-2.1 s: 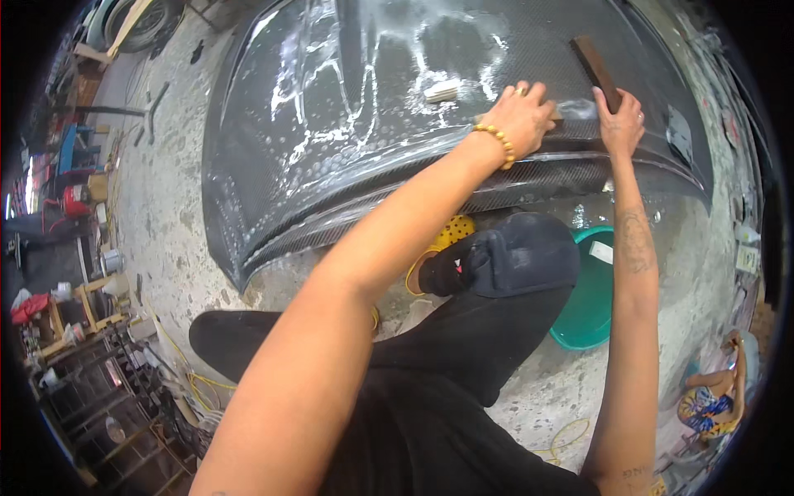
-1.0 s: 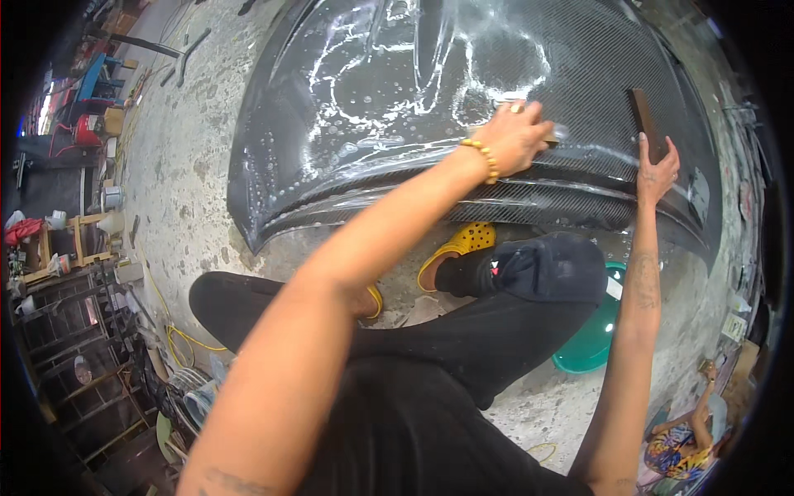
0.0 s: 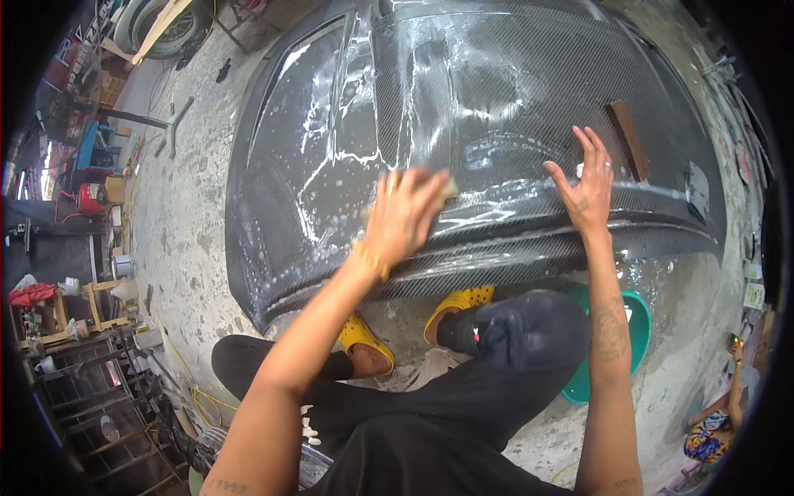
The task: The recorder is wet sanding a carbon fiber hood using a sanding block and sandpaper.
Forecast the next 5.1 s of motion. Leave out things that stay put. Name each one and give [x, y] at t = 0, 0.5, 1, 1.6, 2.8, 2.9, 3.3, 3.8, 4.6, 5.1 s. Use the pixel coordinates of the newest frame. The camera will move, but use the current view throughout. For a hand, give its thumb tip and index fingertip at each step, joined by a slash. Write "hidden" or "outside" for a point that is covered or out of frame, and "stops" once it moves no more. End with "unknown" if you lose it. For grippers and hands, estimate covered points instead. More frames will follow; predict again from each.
light wooden sanding block: [428, 193] [426, 75] [399, 24] [436, 56] [501, 184] [401, 211] [523, 198] [400, 215] [443, 206] [488, 179]
small white soap bar: [581, 171] [581, 171] [581, 171] [581, 171] [581, 171] [581, 171] [581, 171] [581, 171] [581, 171] [550, 142]
left hand: [438, 203]/[446, 174] [432, 84]/[437, 58] [403, 27]/[404, 13] [438, 65]/[440, 44] [501, 202]/[505, 184] [408, 223]/[415, 199] [565, 205]/[571, 191] [404, 224]/[416, 198] [450, 215]/[455, 195] [483, 186]/[487, 158]
right hand: [548, 164]/[578, 129] [547, 160]/[575, 130] [542, 152]/[567, 123] [552, 155]/[574, 128] [544, 381]/[552, 367] [548, 385]/[555, 372] [546, 382]/[549, 373] [535, 385]/[534, 380] [615, 308]/[604, 315] [543, 147]/[537, 133]

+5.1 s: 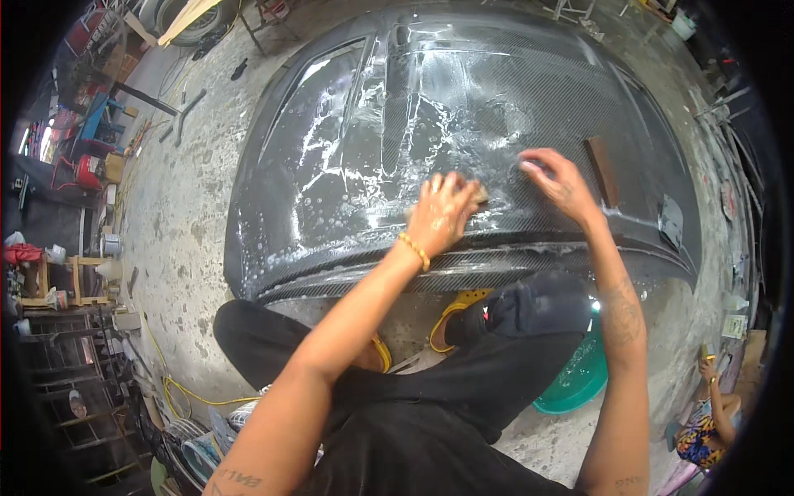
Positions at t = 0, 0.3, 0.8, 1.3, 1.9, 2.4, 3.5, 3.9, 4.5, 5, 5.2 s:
light wooden sanding block: [474, 196] [444, 54] [422, 33] [428, 98] [412, 59] [425, 141] [385, 109] [358, 228] [365, 190] [369, 252] [364, 269]
black sandpaper sheet: hidden hidden hidden hidden hidden hidden hidden [368, 225] [381, 188] [368, 226] [362, 241]
small white soap bar: [530, 166] [557, 193] stops
left hand: [469, 202]/[475, 178] [447, 56]/[446, 41] [427, 34]/[426, 24] [428, 110]/[435, 99] [414, 69]/[419, 57] [425, 146]/[438, 125] [400, 107]/[390, 102] [375, 225]/[386, 201] [384, 194]/[389, 171] [349, 206]/[369, 196] [341, 220]/[369, 214]
right hand: [524, 171]/[520, 160] [533, 193]/[553, 154] [533, 196]/[555, 154] [544, 206]/[564, 165] [537, 203]/[557, 162] [545, 207]/[565, 167] [549, 201]/[567, 163] [554, 203]/[570, 167] [549, 194]/[563, 161] [451, 200]/[449, 170] [380, 220]/[377, 197]

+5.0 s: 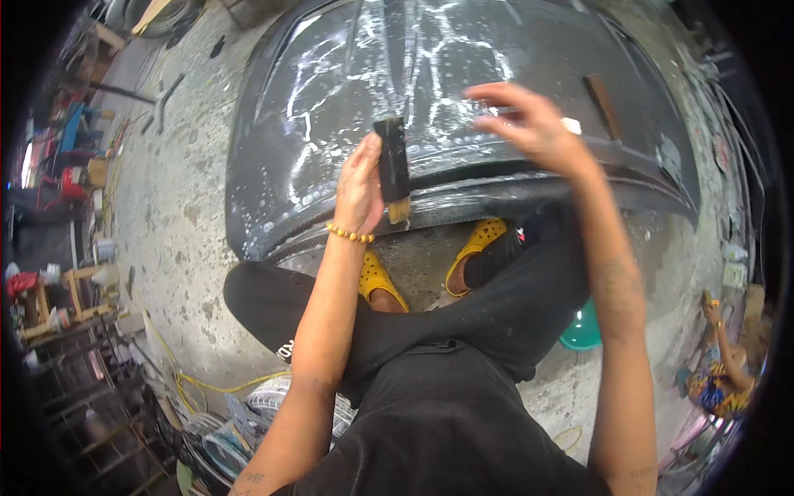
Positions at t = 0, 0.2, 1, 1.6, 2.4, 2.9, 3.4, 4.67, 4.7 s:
light wooden sanding block: [396, 186] [393, 203] [375, 191] [394, 196] [357, 177] [367, 163] [371, 123] [388, 83] [377, 70]
black sandpaper sheet: [392, 159] [389, 173] [379, 148] [390, 153] [381, 167] [388, 155] [393, 114] [395, 71] [383, 57]
left hand: [372, 138]/[390, 129] [366, 152]/[393, 146] [362, 154]/[368, 141] [357, 154]/[390, 150] [377, 179]/[374, 148] [386, 169]/[390, 148] [395, 128]/[396, 107] [397, 85]/[383, 78] [390, 61]/[376, 60]
right hand: [480, 123]/[473, 97] [407, 149]/[400, 129] [404, 156]/[408, 149] [409, 135]/[393, 113] [563, 104]/[573, 65] [575, 122]/[587, 104] [577, 121]/[585, 101] [576, 126]/[582, 105] [572, 123]/[578, 102]

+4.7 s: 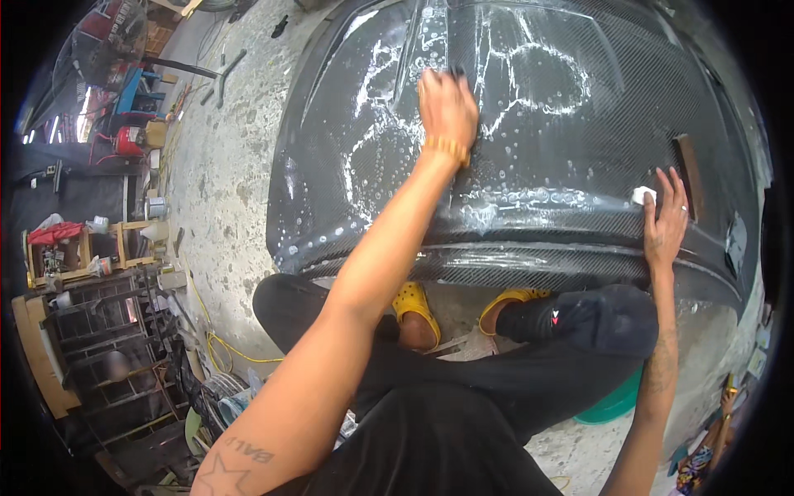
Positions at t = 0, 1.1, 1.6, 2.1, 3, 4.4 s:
light wooden sanding block: [448, 89] [434, 29] [424, 72] [432, 161] [423, 135] [448, 24]
black sandpaper sheet: [455, 76] [448, 25] [431, 66] [451, 160] [442, 135] [453, 14]
left hand: [463, 82]/[447, 77] [450, 32]/[446, 22] [443, 71]/[434, 59] [446, 162]/[452, 132] [435, 146]/[442, 122] [461, 18]/[455, 26]
right hand: [650, 194]/[662, 169] [659, 206]/[673, 182] [659, 211]/[672, 187] [661, 211]/[674, 187] [659, 203]/[671, 181] [651, 191]/[663, 167]

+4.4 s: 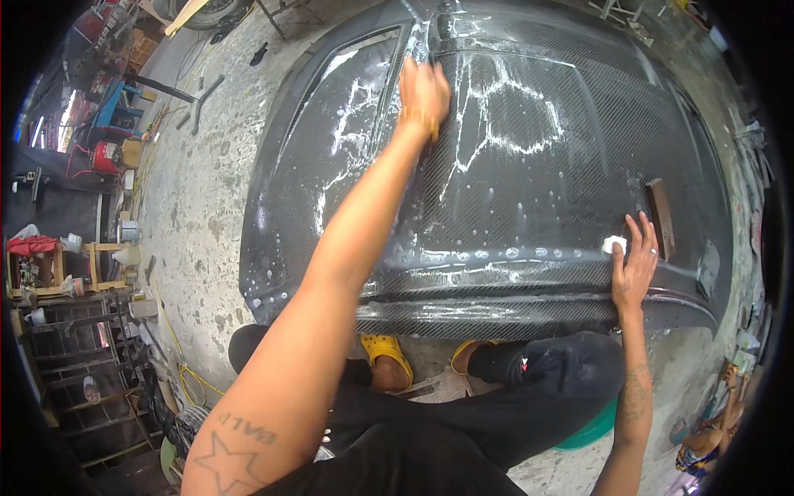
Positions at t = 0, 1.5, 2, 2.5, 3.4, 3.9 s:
light wooden sanding block: [424, 74] [401, 133] [396, 154] [442, 178] [444, 150] hidden
black sandpaper sheet: [431, 63] [410, 128] [409, 154] [454, 168] [459, 142] hidden
left hand: [438, 68]/[431, 76] [418, 133]/[409, 117] [411, 158]/[404, 138] [457, 173]/[451, 156] [462, 151]/[453, 131] [309, 208]/[305, 193]
right hand: [617, 242]/[631, 216] [624, 253]/[639, 229] [623, 255]/[638, 231] unknown

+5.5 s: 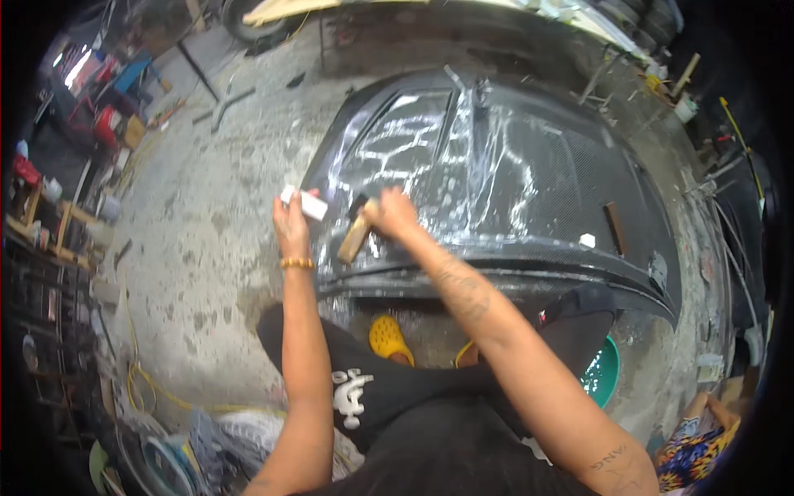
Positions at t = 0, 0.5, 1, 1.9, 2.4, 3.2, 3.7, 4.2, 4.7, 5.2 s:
light wooden sanding block: [357, 232] [367, 227] [521, 216] stops
black sandpaper sheet: [361, 208] [366, 208] [526, 207] stops
white rectangular squeegee pad: [305, 202] [316, 210] [388, 236] [442, 177] [454, 85] [398, 264] [416, 149] [447, 145] [264, 275] [445, 104]
left hand: [294, 190]/[297, 189] [308, 201]/[306, 197] [403, 255]/[414, 243] [433, 176]/[449, 170] [448, 87]/[455, 84] [394, 260]/[416, 254] [405, 150]/[418, 142] [439, 144]/[451, 143] [255, 280]/[265, 273] [442, 111]/[449, 107]
right hand: [360, 211]/[380, 199] [366, 212]/[381, 193] [529, 205]/[538, 189] [605, 237]/[616, 234] stops

